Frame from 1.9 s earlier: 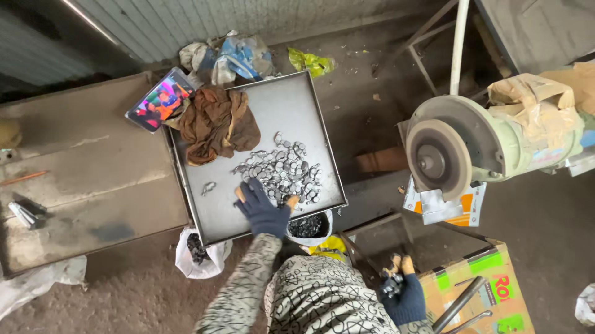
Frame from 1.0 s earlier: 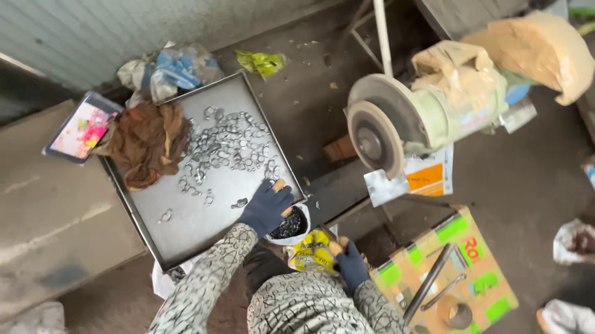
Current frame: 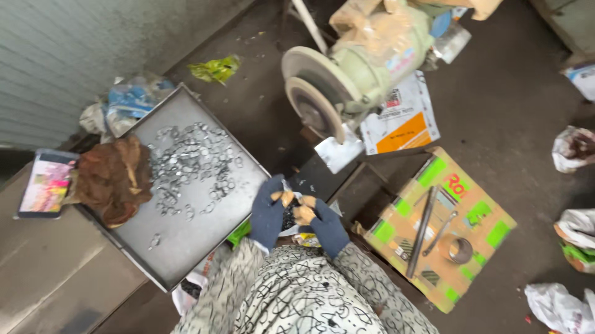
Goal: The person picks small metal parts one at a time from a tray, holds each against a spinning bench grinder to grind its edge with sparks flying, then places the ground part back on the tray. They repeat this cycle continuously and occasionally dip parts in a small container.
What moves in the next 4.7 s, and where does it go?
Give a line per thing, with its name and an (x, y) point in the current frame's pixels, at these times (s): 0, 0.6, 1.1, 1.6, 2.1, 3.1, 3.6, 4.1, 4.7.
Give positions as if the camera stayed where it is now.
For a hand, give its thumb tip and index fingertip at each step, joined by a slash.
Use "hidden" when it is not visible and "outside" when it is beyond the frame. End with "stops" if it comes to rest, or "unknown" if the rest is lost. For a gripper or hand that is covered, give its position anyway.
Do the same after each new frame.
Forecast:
small shiny metal part: (295, 197) (341, 148) (342, 150) (342, 185) (343, 237) hidden hidden hidden hidden
left hand: (288, 189)/(280, 175) (329, 154)/(324, 142) (330, 159)/(328, 151) (339, 197)/(329, 181) (249, 172)/(249, 165) (331, 152)/(324, 145) (331, 160)/(332, 146) (256, 167)/(252, 151) (331, 157)/(329, 147)
right hand: (306, 211)/(303, 202) (343, 157)/(349, 147) (346, 157)/(346, 144) (362, 174)/(344, 178) (387, 209)/(335, 201) (343, 157)/(351, 150) (351, 150)/(355, 144) (331, 213)/(323, 215) (342, 160)/(350, 147)

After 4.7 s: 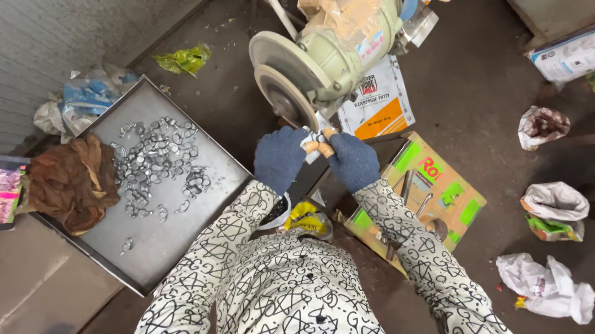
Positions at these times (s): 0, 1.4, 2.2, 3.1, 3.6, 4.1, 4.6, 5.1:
left hand: (306, 147)/(304, 137) (226, 166)/(224, 155) (299, 150)/(301, 138) (208, 184)/(212, 167) (305, 149)/(304, 137) (308, 143)/(302, 137) (316, 155)/(312, 148) (206, 174)/(199, 168)
right hand: (317, 149)/(325, 136) (270, 207)/(271, 198) (323, 147)/(323, 135) (277, 204)/(280, 193) (317, 152)/(324, 139) (318, 148)/(326, 141) (326, 139)/(329, 127) (275, 211)/(272, 205)

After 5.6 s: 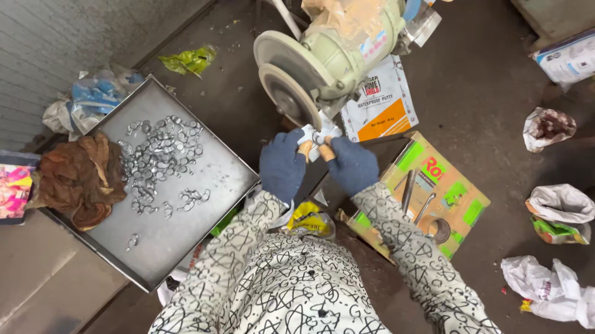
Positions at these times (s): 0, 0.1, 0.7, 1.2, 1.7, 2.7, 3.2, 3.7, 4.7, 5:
small shiny metal part: hidden hidden hidden hidden (311, 161) (318, 136) (321, 138) hidden hidden hidden
left hand: (309, 147)/(303, 136) (311, 143)/(305, 132) (306, 150)/(308, 132) (250, 193)/(242, 173) (297, 165)/(310, 142) (306, 143)/(300, 135) (308, 149)/(310, 136) (228, 191)/(230, 167) (303, 150)/(306, 135) (304, 142)/(302, 134)
right hand: (320, 151)/(324, 141) (326, 144)/(331, 134) (330, 143)/(330, 134) (305, 207)/(290, 210) (308, 171)/(309, 161) (319, 145)/(326, 134) (325, 143)/(324, 132) (307, 190)/(301, 197) (319, 148)/(326, 134) (319, 147)/(326, 137)

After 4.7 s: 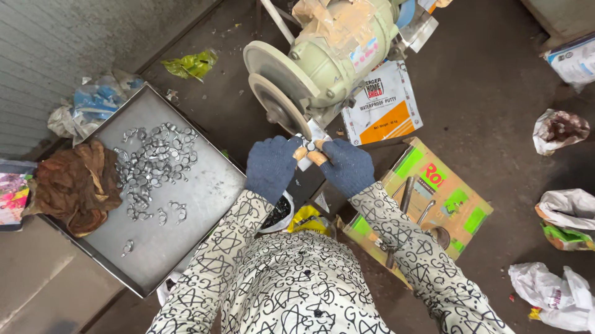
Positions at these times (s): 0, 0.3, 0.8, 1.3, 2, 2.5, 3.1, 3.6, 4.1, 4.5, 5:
left hand: (296, 158)/(299, 143) (298, 149)/(295, 142) (311, 158)/(309, 148) (193, 195)/(187, 192) (306, 147)/(296, 142) (301, 158)/(303, 142) (197, 210)/(190, 195) (295, 161)/(298, 142) (301, 148)/(296, 143) (302, 158)/(300, 142) (276, 212)/(263, 186)
right hand: (311, 156)/(319, 142) (312, 155)/(319, 145) (319, 146)/(322, 134) (279, 213)/(274, 216) (313, 153)/(322, 142) (321, 148)/(323, 139) (276, 215)/(278, 222) (311, 163)/(316, 152) (314, 152)/(320, 143) (320, 152)/(317, 140) (319, 191)/(310, 188)

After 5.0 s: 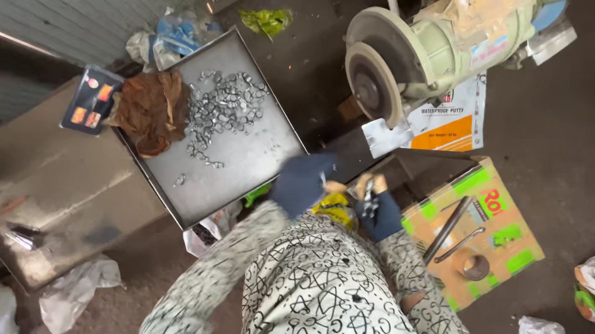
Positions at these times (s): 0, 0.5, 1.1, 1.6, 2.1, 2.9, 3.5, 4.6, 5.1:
small shiny metal part: hidden hidden hidden hidden hidden (380, 153) (386, 135) hidden hidden
small shiny metal part: hidden hidden hidden hidden hidden hidden hidden (339, 154) (389, 133)
left hand: (328, 190)/(323, 161) (324, 178)/(332, 157) (370, 133)/(369, 126) (371, 146)/(378, 134) (274, 121)/(268, 95) (364, 157)/(373, 138) (363, 142)/(369, 125) (343, 155)/(340, 138) (372, 136)/(368, 128)
right hand: (372, 183)/(362, 176) (333, 191)/(335, 167) (382, 143)/(392, 136) (394, 141)/(399, 127) (406, 210)/(366, 187) (375, 164)/(387, 154) (386, 145)/(395, 137) (337, 167)/(349, 155) (387, 142)/(399, 134)

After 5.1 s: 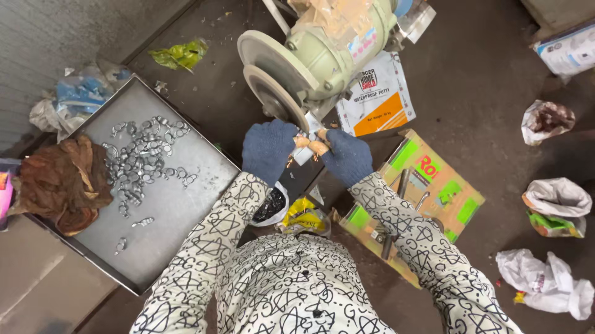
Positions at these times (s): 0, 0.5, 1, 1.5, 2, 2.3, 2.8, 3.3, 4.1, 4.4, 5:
left hand: (299, 143)/(292, 137) (305, 149)/(300, 139) (239, 179)/(231, 171) (278, 180)/(280, 153) (295, 148)/(294, 136) (297, 143)/(295, 135) (301, 148)/(300, 138) (189, 178)/(179, 166) (290, 152)/(294, 133) (297, 142)/(290, 136) (299, 152)/(298, 140)
right hand: (311, 146)/(321, 135) (322, 142)/(322, 134) (299, 192)/(293, 194) (287, 192)/(283, 176) (312, 151)/(317, 136) (308, 148)/(315, 139) (321, 139)/(323, 131) (295, 201)/(285, 205) (311, 149)/(319, 135) (308, 146)/(318, 137) (322, 140)/(323, 135)

